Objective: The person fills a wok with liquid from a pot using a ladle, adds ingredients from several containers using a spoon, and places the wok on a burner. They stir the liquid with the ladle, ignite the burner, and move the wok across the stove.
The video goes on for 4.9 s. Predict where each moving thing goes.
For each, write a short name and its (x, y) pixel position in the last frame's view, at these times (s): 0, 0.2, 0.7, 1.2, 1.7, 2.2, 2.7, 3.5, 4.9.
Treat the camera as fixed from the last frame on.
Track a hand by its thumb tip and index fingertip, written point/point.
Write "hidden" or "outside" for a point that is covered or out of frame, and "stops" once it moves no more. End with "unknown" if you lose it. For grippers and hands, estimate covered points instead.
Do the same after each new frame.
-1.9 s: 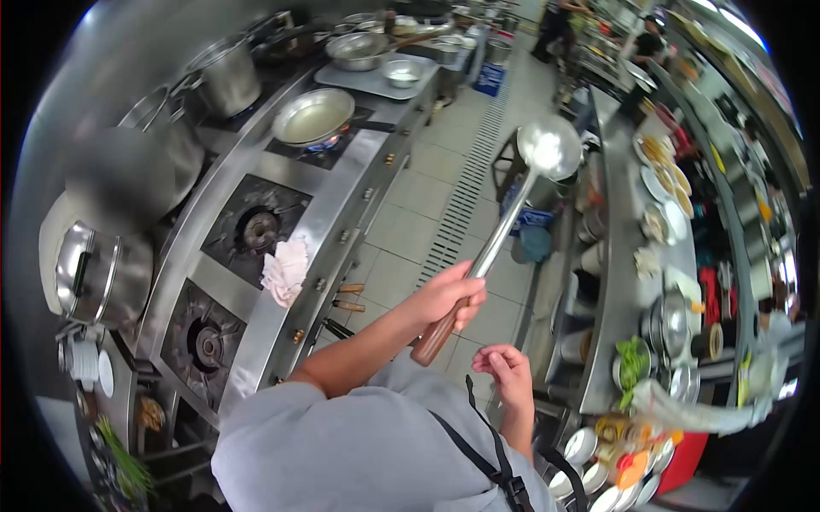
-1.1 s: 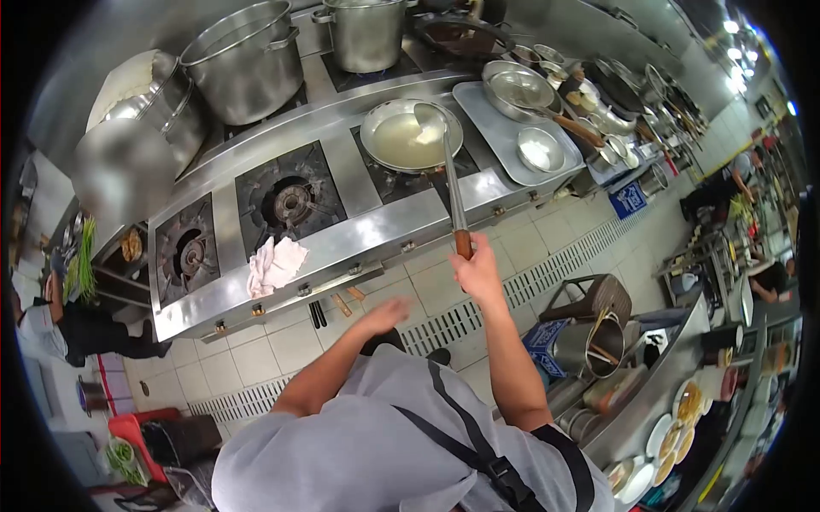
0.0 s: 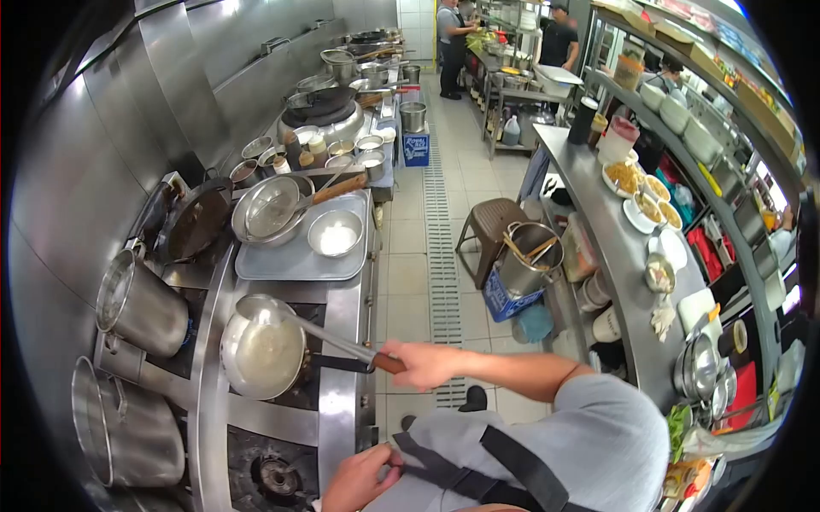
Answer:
steel ladle with wooden handle: (320, 334) (318, 335) (307, 352) (318, 348) (317, 351) (320, 368) (314, 362) (310, 363) (305, 362)
left hand: (401, 469)/(394, 465) (386, 457)/(390, 458) (397, 450)/(397, 444) (393, 467)/(394, 456) (387, 446)/(383, 441) (438, 500)/(443, 502) (427, 494)/(428, 488) outside outside
right hand: (396, 382)/(386, 362) (397, 378)/(389, 362) (363, 383)/(365, 378) (407, 385)/(391, 362) (405, 394)/(392, 371) (385, 391)/(377, 379) (388, 388)/(374, 367) (376, 399)/(367, 375) (389, 399)/(373, 377)

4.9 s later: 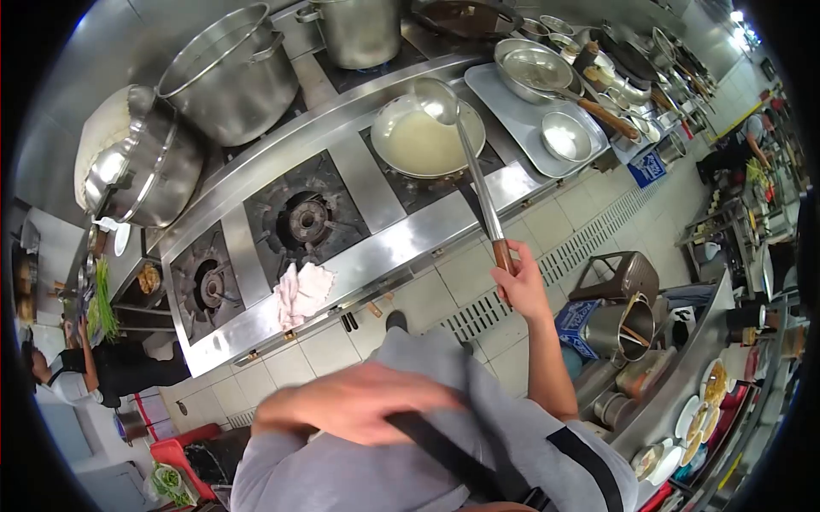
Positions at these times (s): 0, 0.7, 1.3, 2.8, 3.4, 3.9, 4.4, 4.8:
steel ladle with wooden handle: (475, 174) (527, 204) (483, 189) (677, 314) (670, 301) (725, 310) (700, 287) (717, 326)
left hand: (428, 436)/(450, 405) (482, 390)/(495, 373) (384, 375)/(389, 365) (623, 306)/(626, 321) (638, 283)/(636, 292) (686, 302)/(684, 307) (661, 270)/(657, 276) (687, 297)/(682, 306)
right hand: (492, 272)/(500, 245) (498, 294)/(507, 266) (510, 291)/(518, 263) (618, 369)/(615, 354) (623, 414)/(619, 410) (680, 356)/(674, 363) (541, 399)/(538, 401) (458, 426)/(459, 423)

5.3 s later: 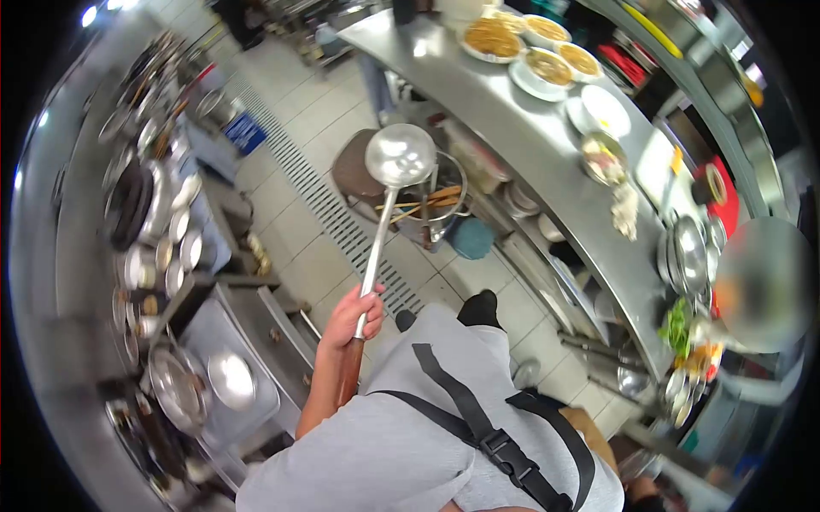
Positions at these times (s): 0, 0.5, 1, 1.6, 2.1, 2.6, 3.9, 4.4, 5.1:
steel ladle with wooden handle: (377, 250) (391, 327) (452, 505) outside outside outside stops
left hand: (371, 296)/(382, 289) (427, 366)/(424, 353) (512, 496)/(501, 493) outside outside (509, 471)/(517, 469) (583, 424)/(584, 420) (687, 488)/(696, 478) outside
right hand: (502, 365)/(503, 368) (514, 266)/(521, 266) (506, 284)/(509, 276) (480, 366)/(487, 362) (538, 333)/(537, 330) (493, 333)/(495, 328) (526, 373)/(528, 365) (385, 234)/(360, 223) (462, 357)/(427, 356)

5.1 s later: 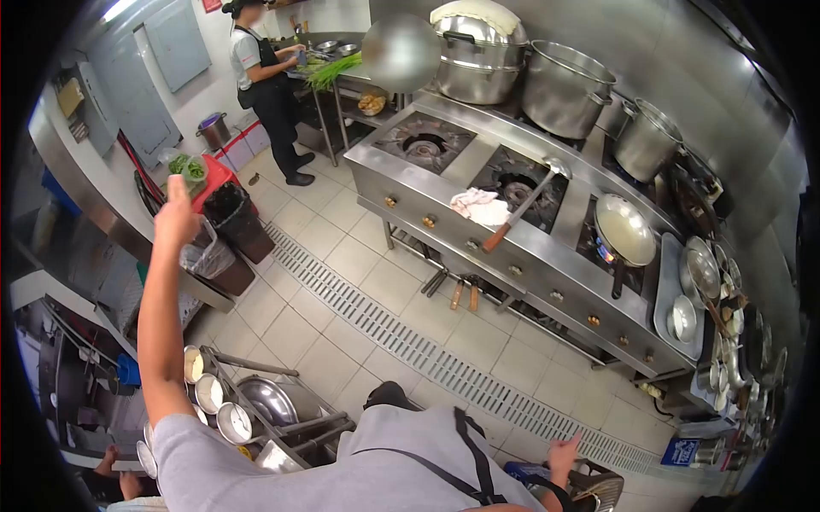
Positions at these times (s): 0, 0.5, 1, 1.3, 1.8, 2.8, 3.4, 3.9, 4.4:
left hand: (197, 217)/(184, 179) (435, 386)/(431, 387) (245, 342)/(249, 347) (268, 259)/(281, 242) (430, 383)/(425, 378) (323, 282)/(323, 289) (417, 375)/(414, 374) (312, 355)/(309, 362) (396, 335)/(393, 339)
right hand: (558, 442)/(585, 431) (436, 366)/(440, 371) (536, 407)/(536, 413) (486, 368)/(503, 367) (459, 377)/(467, 371) (518, 360)/(516, 361) (468, 378)/(472, 385) (455, 385)/(454, 392) (474, 417)/(474, 422)

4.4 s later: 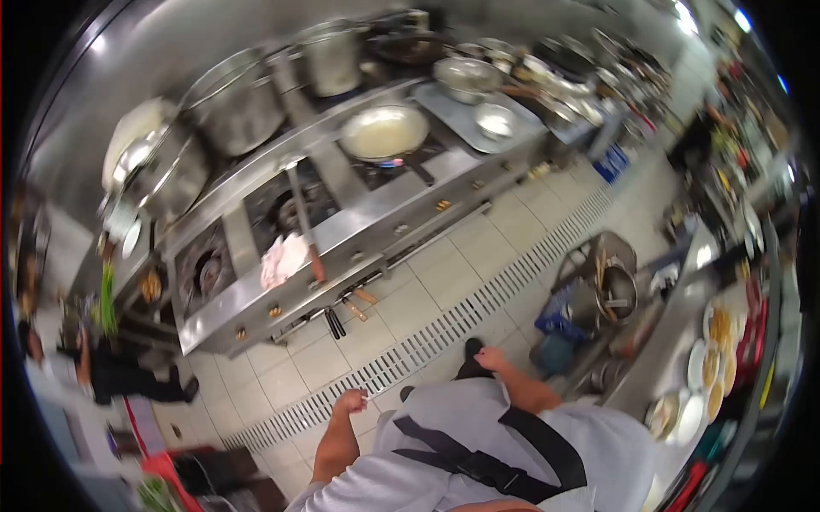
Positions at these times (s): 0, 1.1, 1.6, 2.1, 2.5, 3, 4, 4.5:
pale pink cloth: (283, 260) (283, 260) (283, 260) (283, 260) (283, 260) (283, 260) (283, 260) (232, 301)
left hand: (365, 393)/(368, 396) (459, 314)/(455, 316) (273, 383)/(289, 382) (320, 359)/(322, 363) (317, 390)/(309, 395) (243, 452)/(250, 440) (242, 272)/(235, 271) (226, 309)/(225, 297)
right hand: (474, 356)/(479, 356) (548, 312)/(547, 313) (515, 309)/(515, 308) (439, 297)/(440, 297) (440, 312)/(443, 311) (434, 310)/(438, 310) (449, 319)/(451, 321) (453, 305)/(454, 303)

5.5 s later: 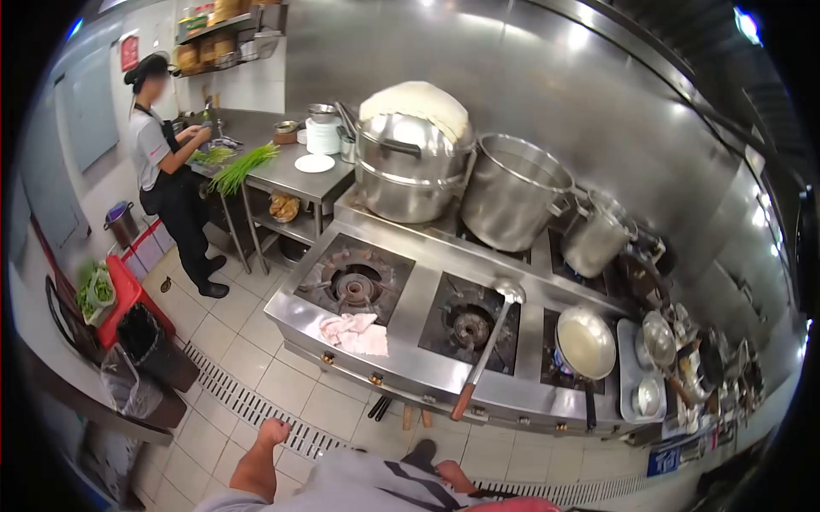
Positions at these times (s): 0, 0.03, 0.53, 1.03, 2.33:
left hand: (289, 424)/(285, 428) (290, 423)/(286, 427) (323, 457)/(323, 455) (308, 454)/(302, 453) (329, 488)/(326, 484)
right hand: (435, 472)/(438, 470) (432, 467)/(436, 466) (426, 483)/(427, 480) (421, 493)/(423, 493) outside

